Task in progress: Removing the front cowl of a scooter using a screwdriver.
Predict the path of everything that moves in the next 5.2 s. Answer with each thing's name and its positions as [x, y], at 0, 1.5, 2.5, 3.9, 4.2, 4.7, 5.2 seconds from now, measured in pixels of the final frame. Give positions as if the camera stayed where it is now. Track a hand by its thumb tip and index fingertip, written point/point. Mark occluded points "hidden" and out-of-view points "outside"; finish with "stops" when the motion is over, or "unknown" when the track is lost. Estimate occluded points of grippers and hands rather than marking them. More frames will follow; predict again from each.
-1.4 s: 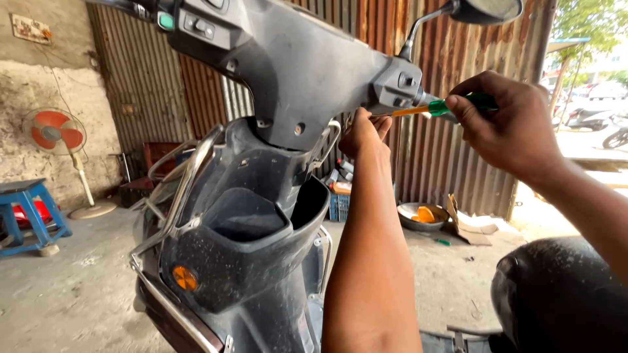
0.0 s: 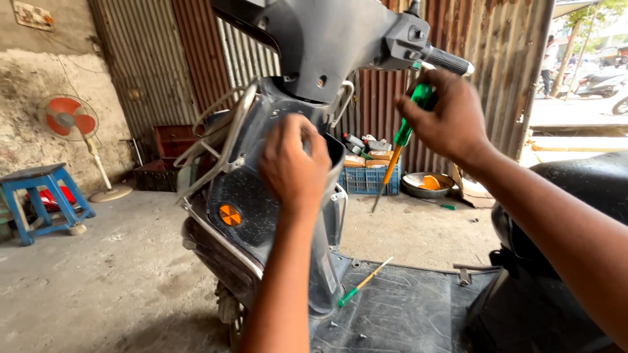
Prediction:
screwdriver with green handle and orange shaft: [398, 149] outside outside [176, 148] [198, 135] [268, 94] [267, 85]
left hand: [307, 128]/[306, 130] [274, 111]/[269, 112] [264, 139]/[252, 127] [190, 165]/[218, 164] [197, 164]/[207, 171] [282, 100]/[294, 100] [267, 108]/[298, 89]
right hand: [401, 100]/[411, 103] outside outside [167, 139]/[183, 161] [184, 128]/[191, 149] [256, 90]/[271, 103] [262, 80]/[269, 92]

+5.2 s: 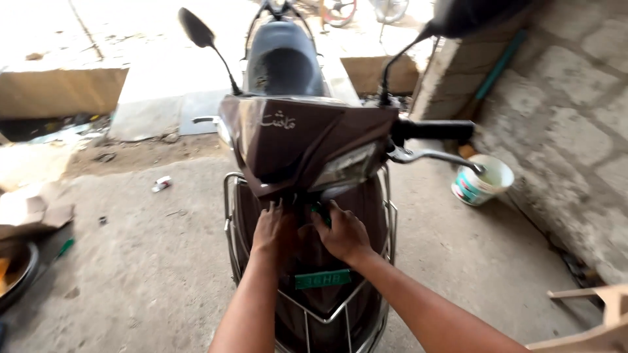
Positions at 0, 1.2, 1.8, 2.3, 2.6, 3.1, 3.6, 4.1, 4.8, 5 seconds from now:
screwdriver with green handle and orange shaft: [316, 208] [286, 271] [270, 253] [274, 238] [268, 231] [268, 225] [265, 220] [257, 226] [271, 223] [278, 224]
left hand: [311, 228]/[300, 189] [295, 228]/[278, 188] [291, 222]/[281, 198] [291, 213]/[281, 198] [277, 219]/[278, 197] [269, 212]/[281, 196] [266, 209]/[283, 199] [274, 198]/[277, 210] [280, 210]/[280, 228] [280, 207]/[275, 221]
right hand: [315, 213]/[320, 207] [288, 291]/[298, 275] [258, 272]/[281, 257] [264, 254]/[276, 245] [271, 240]/[266, 242] [267, 225]/[259, 233] [255, 224]/[247, 231] [253, 227]/[239, 232] [265, 234]/[255, 242] [266, 231]/[265, 243]

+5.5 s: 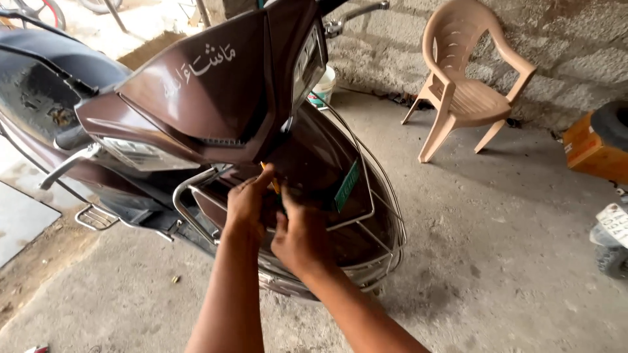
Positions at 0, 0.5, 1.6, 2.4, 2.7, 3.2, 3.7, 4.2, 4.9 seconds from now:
screwdriver with green handle and orange shaft: [277, 188] [275, 195] [273, 199] [272, 199] [275, 206] [276, 203] [274, 201] [282, 198] [277, 200]
left hand: [262, 166]/[275, 176] [266, 169]/[272, 171] [262, 167]/[268, 168] [260, 169]/[266, 169] [262, 170]/[267, 172] [265, 165]/[269, 168] [259, 166]/[270, 167] [259, 163]/[262, 162] [256, 169]/[256, 158]
right hand: [277, 207]/[283, 190] [269, 201]/[271, 186] [276, 204]/[272, 203] [273, 197]/[268, 206] [274, 186]/[263, 202] [266, 185]/[259, 196] [265, 183]/[260, 192] [266, 186]/[269, 193] [266, 190]/[270, 194]

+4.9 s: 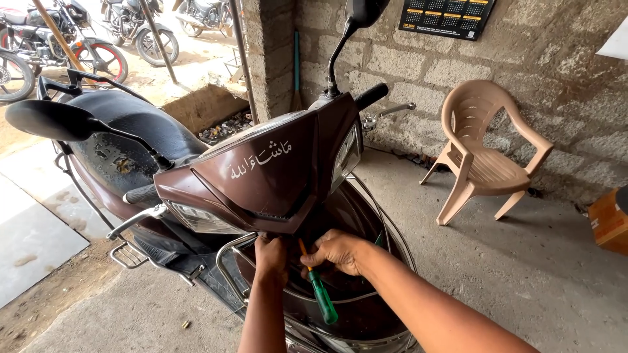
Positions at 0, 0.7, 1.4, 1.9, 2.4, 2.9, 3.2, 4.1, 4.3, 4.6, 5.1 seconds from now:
screwdriver with green handle and orange shaft: [311, 270] [317, 271] [312, 271] [316, 268] [322, 266] [319, 266] [316, 267] [324, 268] [341, 276] [360, 279] [360, 284]
left hand: [293, 237]/[293, 225] [289, 232]/[292, 223] [290, 227]/[295, 225] [290, 225]/[293, 223] [288, 224]/[290, 224] [285, 224]/[291, 223] [286, 224]/[289, 222] [291, 222]/[294, 221] [292, 220]/[292, 219] [291, 221]/[291, 220] [303, 241]/[310, 241]
right hand: [302, 259]/[304, 263] [304, 259]/[308, 260] [298, 259]/[305, 258] [299, 251]/[302, 253] [305, 249]/[305, 255] [305, 241]/[303, 250] [301, 247]/[309, 249] [305, 254]/[316, 251] [317, 260]/[328, 259] [336, 261]/[346, 259] [330, 252]/[335, 264]

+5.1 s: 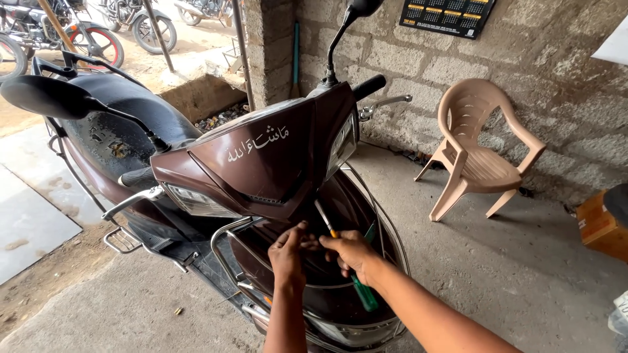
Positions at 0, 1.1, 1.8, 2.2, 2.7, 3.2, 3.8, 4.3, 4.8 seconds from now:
screwdriver with green handle and orange shaft: [349, 267] [181, 317] [223, 237] [223, 237] hidden hidden hidden hidden hidden
maroon front cowl with white Arabic lettering: [263, 163] [263, 163] [263, 163] [263, 163] [263, 163] [267, 164] [267, 166] [264, 174] [267, 180]
left hand: [295, 225]/[302, 226] [197, 309]/[211, 317] [244, 267]/[241, 264] [237, 308]/[232, 318] [212, 232]/[215, 236] [179, 166]/[173, 175] [160, 157]/[164, 185] [153, 160]/[163, 187] [145, 157]/[154, 195]
right hand: [321, 236]/[326, 248] [190, 296]/[202, 291] [244, 332]/[248, 336] unknown

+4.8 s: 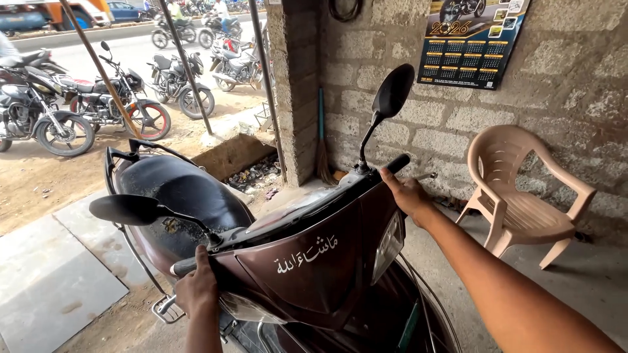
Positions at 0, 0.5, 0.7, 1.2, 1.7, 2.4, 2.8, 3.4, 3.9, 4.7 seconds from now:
maroon front cowl with white Arabic lettering: [310, 270] [309, 298] [322, 311] [322, 340] [293, 269] [332, 328] outside outside outside outside
left hand: [200, 248]/[206, 283] [179, 271]/[199, 297] [175, 287]/[200, 315] [164, 309]/[197, 318] [184, 279]/[202, 291] [201, 330]/[214, 330] outside outside outside [312, 275]/[314, 285]
right hand: [383, 172]/[404, 195] [381, 175]/[402, 205] [405, 187]/[410, 216] [411, 221]/[417, 252] [356, 158]/[375, 185] [398, 214]/[406, 232] [463, 308]/[454, 303] [350, 266]/[356, 266] [323, 279]/[326, 272] [328, 280]/[326, 279]

